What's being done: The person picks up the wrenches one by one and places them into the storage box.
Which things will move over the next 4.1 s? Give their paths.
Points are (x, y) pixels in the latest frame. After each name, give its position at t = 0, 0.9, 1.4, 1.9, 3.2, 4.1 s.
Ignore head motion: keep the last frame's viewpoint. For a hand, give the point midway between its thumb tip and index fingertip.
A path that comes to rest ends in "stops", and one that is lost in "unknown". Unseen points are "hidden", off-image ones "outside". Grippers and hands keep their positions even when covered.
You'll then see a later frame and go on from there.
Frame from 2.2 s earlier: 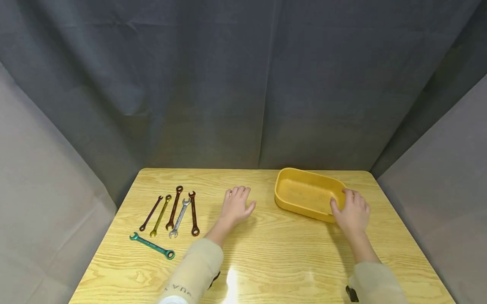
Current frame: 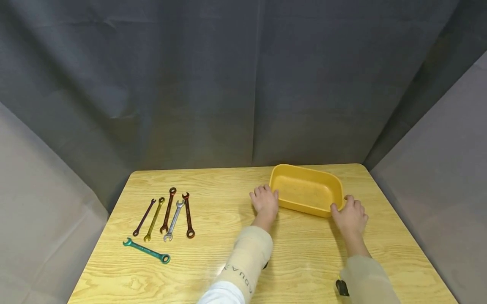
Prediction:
yellow plastic storage box: (306, 191) (306, 191) (303, 192) (300, 193) (287, 198) (276, 203)
left hand: (278, 188) (278, 187) (277, 189) (274, 189) (261, 198) (251, 205)
right hand: (345, 200) (345, 202) (342, 201) (338, 201) (326, 203) (315, 205)

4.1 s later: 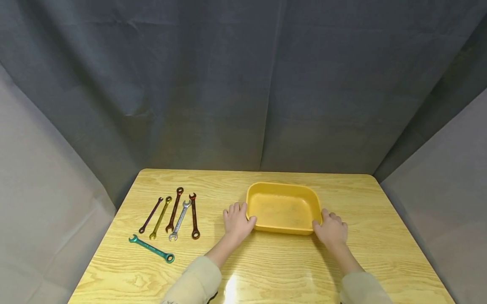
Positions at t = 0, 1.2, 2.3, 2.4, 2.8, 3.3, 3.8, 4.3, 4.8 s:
yellow plastic storage box: (283, 209) (268, 214) (260, 218) (259, 219) (257, 222) stops
left hand: (257, 210) (241, 215) (233, 221) (232, 222) (229, 225) stops
right hand: (324, 213) (309, 217) (302, 223) (301, 224) (298, 226) (297, 229) (297, 230) (299, 221) (298, 216)

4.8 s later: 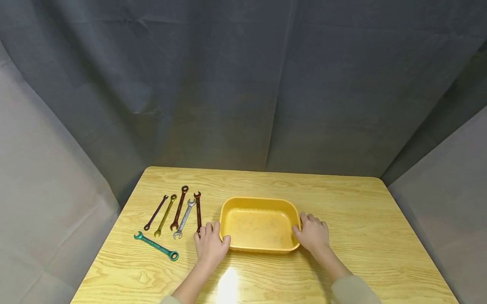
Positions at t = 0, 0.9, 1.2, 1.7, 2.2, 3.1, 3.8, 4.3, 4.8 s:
left hand: (230, 226) (230, 227) (231, 228) (225, 230) (210, 231) (185, 238) (176, 244) (178, 248) (177, 249)

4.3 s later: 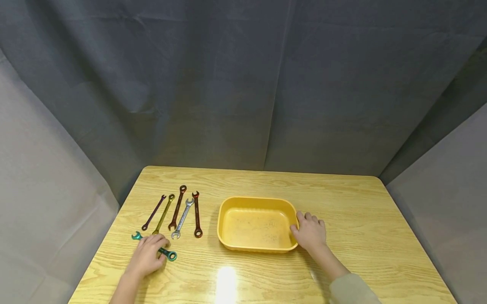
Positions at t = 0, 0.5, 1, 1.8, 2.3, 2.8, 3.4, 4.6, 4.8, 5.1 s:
teal combination wrench: (154, 246) (154, 246) (154, 246) (154, 247) (153, 247) (155, 247) (160, 245) (177, 233) (181, 231) (189, 229)
left hand: (177, 248) (175, 249) (176, 249) (175, 249) (178, 245) (182, 242) (188, 240) (204, 228) (207, 226) (214, 225)

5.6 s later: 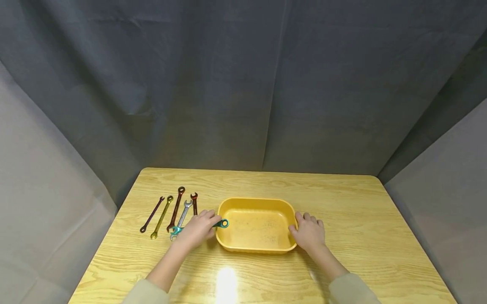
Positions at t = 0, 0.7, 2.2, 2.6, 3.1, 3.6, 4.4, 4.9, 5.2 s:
teal combination wrench: (200, 227) (218, 222) (244, 221) (247, 223) (249, 228) (251, 233) (251, 239) stops
left hand: (226, 223) (242, 219) (268, 218) (270, 220) (273, 227) (273, 232) (272, 239) stops

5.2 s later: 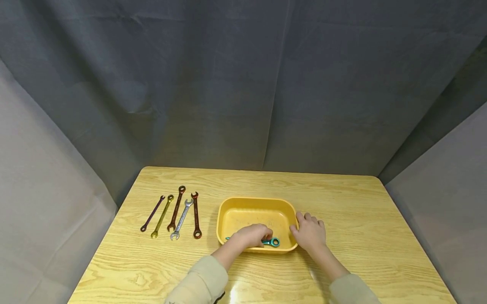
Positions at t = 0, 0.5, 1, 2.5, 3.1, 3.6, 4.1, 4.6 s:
left hand: (272, 243) (272, 243) (273, 242) (257, 208) (240, 197) (225, 194) (217, 198) (211, 200)

